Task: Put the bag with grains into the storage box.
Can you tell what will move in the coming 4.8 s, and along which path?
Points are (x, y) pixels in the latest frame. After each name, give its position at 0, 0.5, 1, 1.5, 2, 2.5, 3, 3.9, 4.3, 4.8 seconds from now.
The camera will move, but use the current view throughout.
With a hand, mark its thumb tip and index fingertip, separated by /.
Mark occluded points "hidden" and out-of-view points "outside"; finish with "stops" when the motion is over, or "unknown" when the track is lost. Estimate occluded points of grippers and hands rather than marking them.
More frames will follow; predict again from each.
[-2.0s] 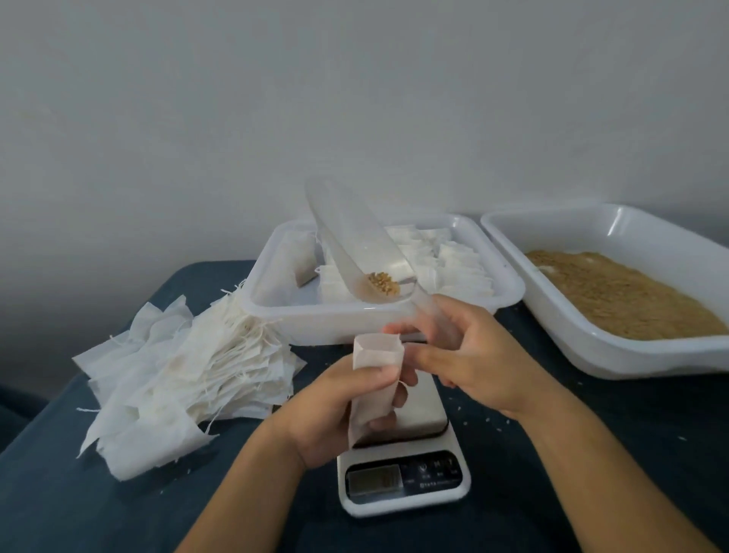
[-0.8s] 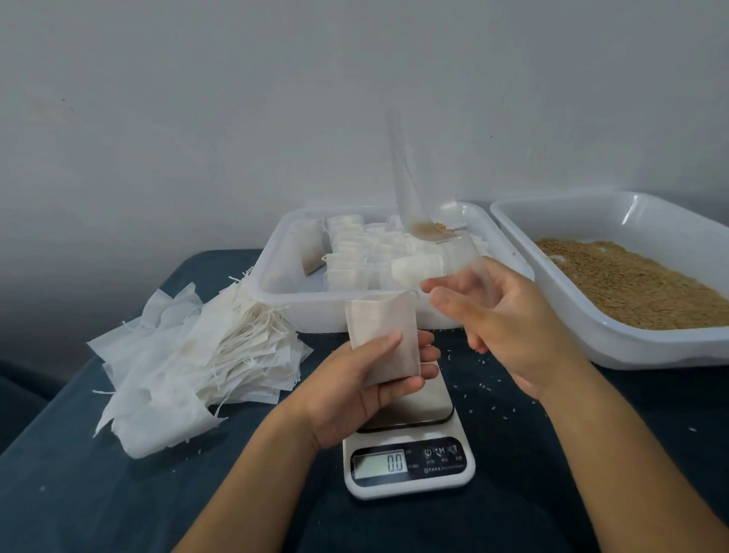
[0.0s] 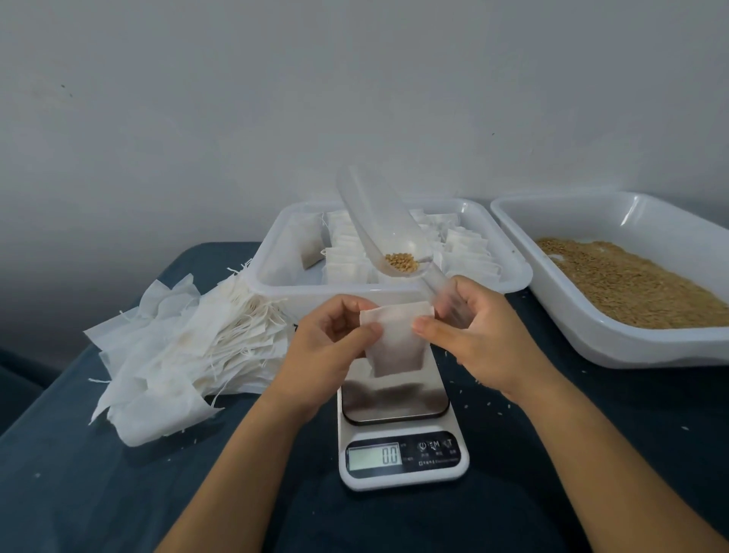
clear plastic scoop: (393, 245) (386, 281) (449, 224) (456, 226) (484, 217) (388, 246) (375, 220) (543, 120) (592, 130) (629, 134)
small white drawstring bag: (396, 337) (395, 361) (395, 362) (395, 362) (396, 361) (397, 353) (408, 329) (492, 218) (531, 214) (549, 209)
left hand: (381, 328)/(377, 316) (362, 334)/(359, 310) (335, 318)/(327, 304) (341, 322)/(336, 310) (363, 333)/(355, 320) (379, 328)/(369, 307) (395, 331)/(378, 296) (504, 236)/(483, 219) (535, 230)/(522, 208) (548, 224)/(541, 200)
right hand: (412, 320)/(442, 321) (407, 341)/(442, 340) (456, 279)/(470, 293) (461, 282)/(476, 297) (478, 277)/(491, 286) (408, 326)/(431, 316) (409, 295)/(446, 293) (526, 202)/(550, 204) (568, 199)/(581, 210) (586, 203)/(599, 210)

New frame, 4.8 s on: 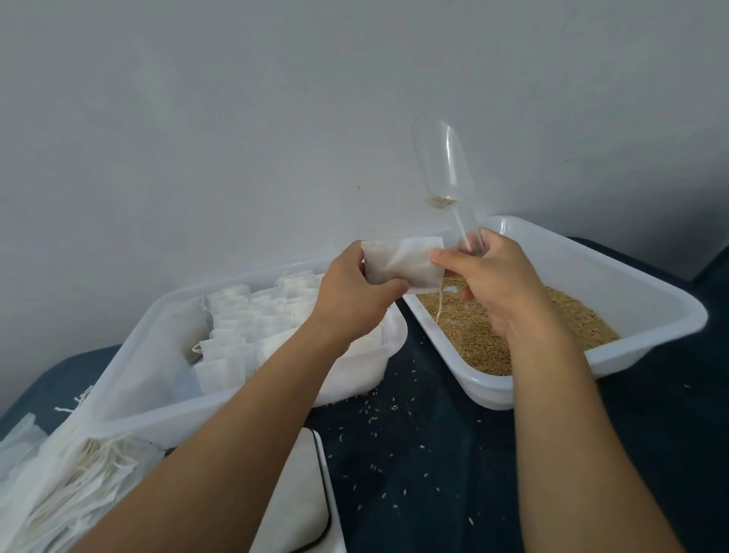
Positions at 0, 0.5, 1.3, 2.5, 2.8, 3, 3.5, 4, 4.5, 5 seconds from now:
clear plastic scoop: (449, 185) (449, 190) (426, 167) (187, 331) (240, 320) (218, 338) (238, 353) (254, 356) (293, 327) (283, 329)
small white drawstring bag: (403, 265) (405, 264) (390, 267) (245, 434) (243, 457) (229, 460) (262, 477) (272, 468) stops
left hand: (400, 283)/(389, 260) (400, 283)/(393, 259) (398, 291)/(384, 269) (216, 421)/(233, 412) (217, 445)/(228, 445) (206, 442)/(221, 434) (226, 458)/(227, 457) (218, 449)/(213, 441) (198, 441)/(195, 435) (211, 445)/(209, 438)
right hand: (430, 255)/(450, 256) (432, 257)/(451, 257) (418, 243)/(446, 250) (243, 401)/(289, 399) (254, 420)/(299, 410) (244, 434)/(281, 432) (274, 437)/(313, 433) (284, 426)/(326, 419) (312, 388)/(343, 396) (309, 391)/(338, 405)

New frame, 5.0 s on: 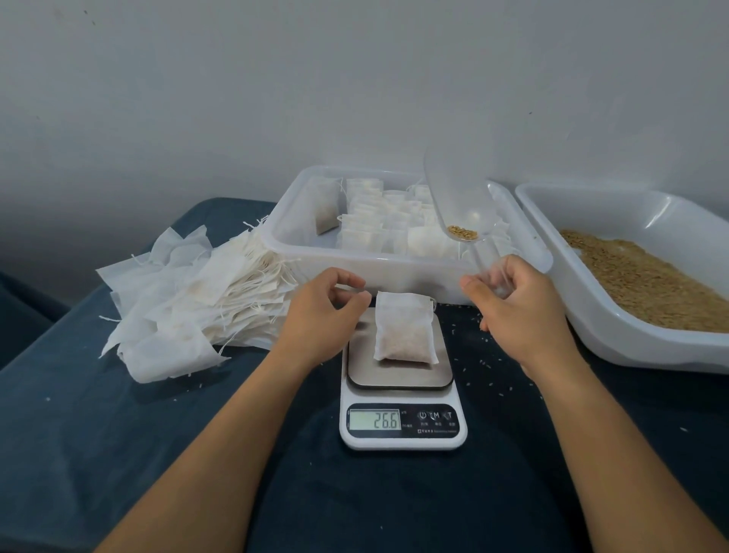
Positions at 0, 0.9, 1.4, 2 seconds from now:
clear plastic scoop: (464, 214) (432, 199) (473, 142) (606, 242)
small white drawstring bag: (404, 328) (410, 309) (419, 254) (319, 197)
left hand: (362, 292)/(363, 286) (392, 295)/(384, 271) (414, 244)/(416, 236) (302, 171)/(315, 161)
right hand: (465, 276)/(494, 294) (424, 281)/(455, 285) (469, 217)/(478, 227) (617, 272)/(617, 266)

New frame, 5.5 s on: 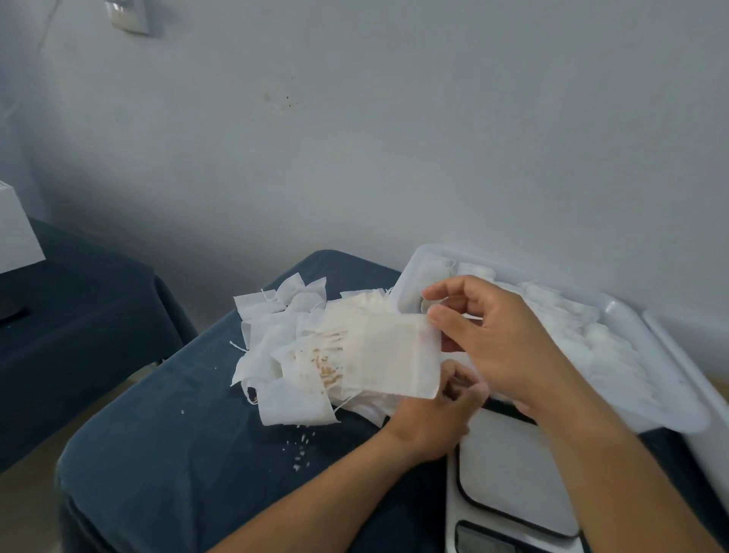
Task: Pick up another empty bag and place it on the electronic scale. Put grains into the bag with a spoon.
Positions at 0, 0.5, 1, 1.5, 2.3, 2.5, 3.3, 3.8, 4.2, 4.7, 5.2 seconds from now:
small white drawstring bag: (393, 355) (501, 394) (530, 404) (575, 412) (546, 416) (541, 422) (560, 476) (589, 463) (587, 437) (606, 454) (599, 452)
left hand: (484, 388)/(479, 394) (489, 395)/(508, 389) (504, 381)/(511, 383) (577, 438)/(602, 427) (529, 412)/(537, 396) (544, 422)/(539, 404) (584, 489)/(593, 480) (624, 508)/(645, 496) (618, 485)/(635, 448) (651, 506)/(633, 453) (648, 505)/(624, 457)
right hand: (432, 305)/(423, 298) (550, 364)/(541, 352) (585, 391)/(583, 384) (573, 419)/(579, 425) (560, 444)/(565, 438) (542, 456)/(539, 430) (593, 451)/(562, 463) (625, 439)/(606, 470) outside outside outside

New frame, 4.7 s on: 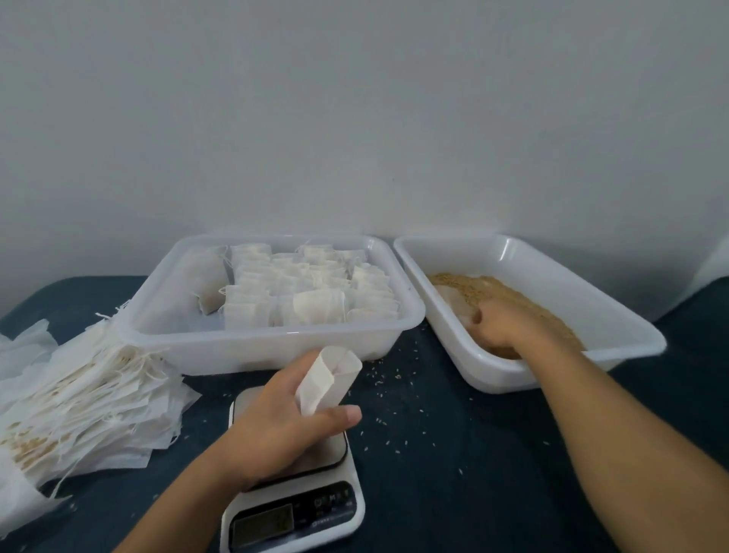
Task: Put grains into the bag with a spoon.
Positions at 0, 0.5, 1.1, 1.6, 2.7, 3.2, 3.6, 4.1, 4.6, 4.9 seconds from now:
clear plastic scoop: (460, 308) (515, 297) (475, 309) (460, 293) (350, 314) (359, 342) stops
small white drawstring bag: (327, 383) (326, 383) (327, 385) (322, 381) (257, 358) (282, 374) (287, 378) stops
left hand: (357, 410)/(352, 370) (362, 408)/(349, 376) (358, 405)/(345, 381) (356, 398)/(344, 370) (285, 366)/(276, 354) (299, 387)/(282, 371) (307, 394)/(290, 378) stops
right hand: (467, 331)/(478, 333) (528, 287)/(548, 291) (485, 312)/(497, 315) (469, 299)/(474, 309) (404, 311)/(395, 298) (403, 330)/(389, 310) (400, 343)/(389, 312) (407, 343)/(394, 302) (398, 347)/(384, 300) (402, 342)/(384, 300)

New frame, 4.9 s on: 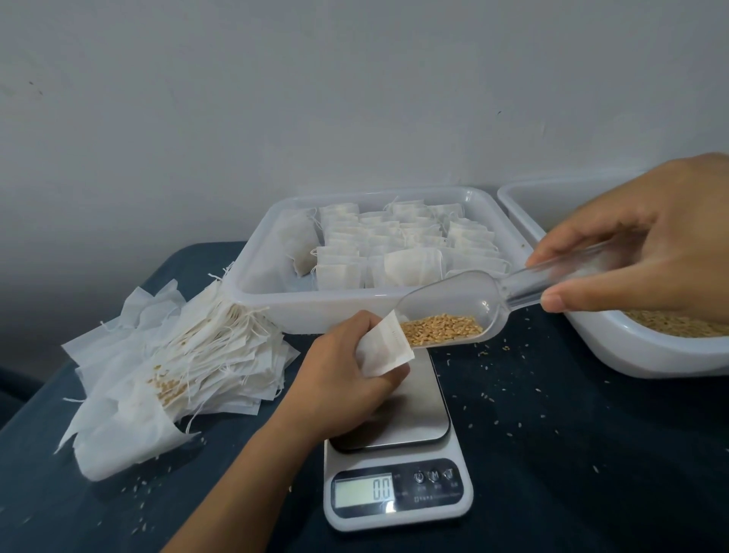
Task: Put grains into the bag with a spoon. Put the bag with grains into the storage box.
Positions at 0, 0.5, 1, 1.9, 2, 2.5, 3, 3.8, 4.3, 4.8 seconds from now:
clear plastic scoop: (472, 306) (473, 304) (461, 291) (423, 147) (375, 177) (357, 150) (357, 169) (362, 176) (362, 193) (386, 260)
small white drawstring bag: (383, 345) (382, 346) (370, 335) (333, 321) (338, 328) (362, 307) (378, 307) (385, 309) (384, 310) (392, 373)
left hand: (408, 364)/(388, 344) (405, 363)/(388, 344) (397, 349)/(382, 331) (360, 326)/(374, 301) (367, 335)/(383, 308) (376, 320)/(410, 297) (371, 295)/(382, 287) (394, 314)/(396, 282) (373, 304)/(368, 283) (364, 362)/(374, 332)
right hand: (545, 307)/(511, 251) (550, 305)/(515, 249) (545, 289)/(517, 243) (439, 236)/(455, 245) (398, 273)/(442, 270) (371, 281)/(424, 261) (385, 268)/(421, 253) (391, 276)/(424, 257) (398, 279)/(431, 265) (408, 338)/(438, 343)

